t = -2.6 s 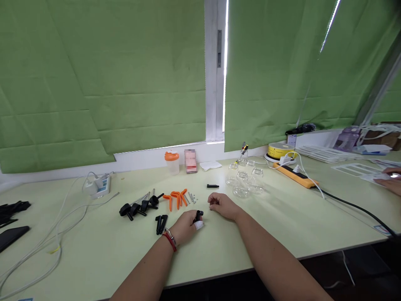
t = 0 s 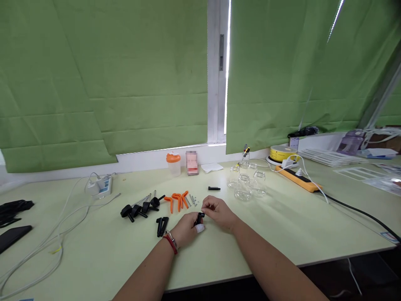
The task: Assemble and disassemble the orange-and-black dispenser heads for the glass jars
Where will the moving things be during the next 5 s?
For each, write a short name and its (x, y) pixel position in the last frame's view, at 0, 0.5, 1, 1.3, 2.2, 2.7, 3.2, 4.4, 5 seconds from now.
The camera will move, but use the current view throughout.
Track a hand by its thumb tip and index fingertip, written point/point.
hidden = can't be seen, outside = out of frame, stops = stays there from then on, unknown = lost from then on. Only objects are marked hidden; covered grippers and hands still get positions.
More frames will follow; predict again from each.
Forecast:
small metal spring: (203, 210) (205, 207) (207, 204) (208, 202) (205, 209) (202, 209) hidden hidden hidden
left hand: (203, 227)/(201, 227) (203, 227)/(201, 227) (203, 227)/(201, 227) (203, 226)/(201, 227) (203, 227)/(201, 227) (203, 226)/(201, 227) (204, 225)/(202, 226) (193, 218)/(192, 222) (174, 219)/(177, 216)
right hand: (204, 210)/(204, 212) (201, 213)/(202, 214) (202, 214)/(202, 215) (211, 203)/(208, 204) (207, 201)/(206, 200) (205, 204)/(203, 204) (203, 213)/(201, 215) (217, 197)/(215, 191) (212, 194)/(209, 188)

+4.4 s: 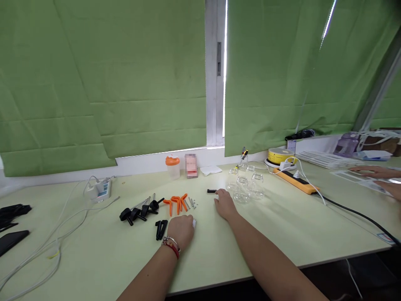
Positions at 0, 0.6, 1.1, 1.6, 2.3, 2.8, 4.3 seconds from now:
black plastic plunger tube: (212, 191) (208, 192) (202, 210) (206, 217) (201, 222) (202, 223) (194, 218)
left hand: (192, 221)/(191, 225) (174, 222)/(176, 219) (190, 219)/(193, 215) (195, 223)/(202, 215) (195, 222)/(198, 221) (198, 227)/(199, 227) (197, 222)/(199, 215)
right hand: (216, 199)/(214, 194) (212, 197)/(208, 191) (208, 216)/(200, 208) (212, 213)/(204, 208) (206, 218)/(203, 219) (210, 213)/(204, 215) (211, 213)/(203, 211)

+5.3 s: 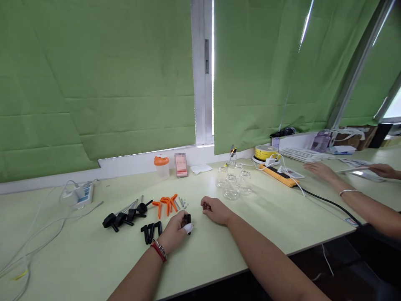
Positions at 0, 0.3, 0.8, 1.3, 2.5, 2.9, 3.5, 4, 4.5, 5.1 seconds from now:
small metal spring: hidden hidden hidden (208, 205) hidden (197, 207) (189, 212) (188, 211) (205, 204) (194, 202)
right hand: (205, 212)/(202, 208) (206, 211)/(202, 207) (205, 210)/(202, 204) (211, 211)/(206, 205) (205, 213)/(203, 215) (196, 208)/(195, 211) (192, 212)/(191, 215) (192, 212)/(189, 214) (203, 205)/(201, 202) (197, 206)/(190, 199)

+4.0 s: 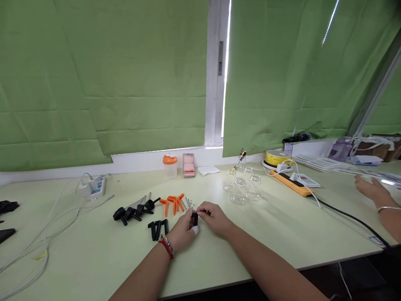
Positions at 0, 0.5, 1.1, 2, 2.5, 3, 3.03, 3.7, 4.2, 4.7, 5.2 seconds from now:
black plastic plunger tube: (195, 219) (195, 219) (195, 219) (196, 220) (195, 219) (194, 219) (194, 219) (202, 227) (204, 228) (203, 225) (203, 224)
bunch of black plastic tubes: (155, 230) (155, 230) (155, 230) (155, 230) (155, 230) (155, 230) (155, 230) (156, 231) (178, 228) (197, 225) (200, 225)
small metal spring: (195, 212) (212, 206) (202, 203) (197, 210) hidden hidden hidden hidden hidden hidden hidden
left hand: (198, 228)/(198, 220) (198, 228)/(199, 219) (199, 228)/(198, 219) (199, 229)/(197, 221) (198, 229)/(197, 221) (200, 229)/(200, 220) (201, 229)/(200, 220) (162, 223)/(166, 214) (174, 238)/(178, 224) (204, 234)/(201, 209) (210, 230)/(205, 216)
right hand: (199, 213)/(196, 215) (210, 207)/(208, 203) (204, 207)/(198, 199) (201, 211)/(197, 205) (200, 215)/(197, 214) (198, 222)/(197, 217) (198, 222)/(197, 217) (199, 221)/(198, 218) (201, 219)/(202, 217) stops

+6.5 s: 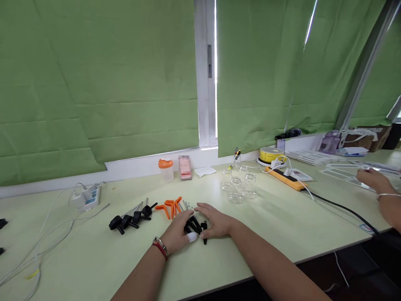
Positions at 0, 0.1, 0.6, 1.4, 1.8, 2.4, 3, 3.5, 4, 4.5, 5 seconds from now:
bunch of black plastic tubes: (193, 225) (194, 226) (196, 228) (197, 231) (197, 228) (196, 229) (194, 229) (183, 226) (188, 219) (198, 201) (199, 196)
left hand: (194, 235)/(195, 213) (195, 238)/(197, 215) (200, 240)/(201, 217) (202, 238)/(204, 228) (200, 238)/(203, 224) (200, 240)/(204, 214) (199, 238)/(198, 209) (177, 208)/(178, 202) (177, 208)/(177, 203) (178, 208)/(177, 203) (158, 205)/(154, 198)
right hand: (203, 240)/(195, 208) (205, 239)/(197, 207) (208, 231)/(205, 214) (207, 227)/(206, 221) (206, 234)/(205, 221) (202, 220)/(200, 218) (197, 216)/(197, 219) (185, 255)/(177, 230) (193, 242)/(186, 219) (198, 216)/(196, 202) (199, 208)/(198, 195)

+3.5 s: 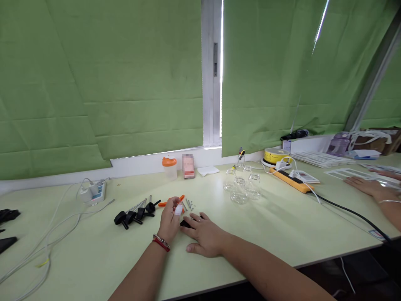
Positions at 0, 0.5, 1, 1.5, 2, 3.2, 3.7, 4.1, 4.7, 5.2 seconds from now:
bunch of black plastic tubes: (185, 223) (191, 217) (201, 199) (202, 194) (202, 195) (208, 198) stops
orange dispenser lever: (182, 198) (182, 198) (182, 198) (182, 198) (182, 198) (182, 198) (187, 195) (191, 192) (196, 189) (201, 194)
black dispenser cap with spout: (150, 207) (150, 207) (150, 207) (150, 207) (150, 207) (151, 206) (150, 206) (150, 204) (164, 200) (183, 215)
left hand: (180, 205)/(181, 200) (180, 205)/(180, 200) (181, 206)/(181, 201) (162, 202)/(158, 196) (151, 206)/(146, 200) (155, 208)/(149, 208) (156, 209)/(149, 207) (157, 205)/(149, 204) (170, 206)/(165, 199) (183, 224)/(183, 211)
right hand: (187, 252)/(180, 228) (195, 240)/(189, 217) (200, 214)/(199, 200) (202, 206)/(201, 194) (202, 206)/(201, 194) (188, 215)/(189, 214) (165, 213)/(171, 208) (169, 210)/(170, 209) (205, 196)/(205, 200) (209, 200)/(210, 204)

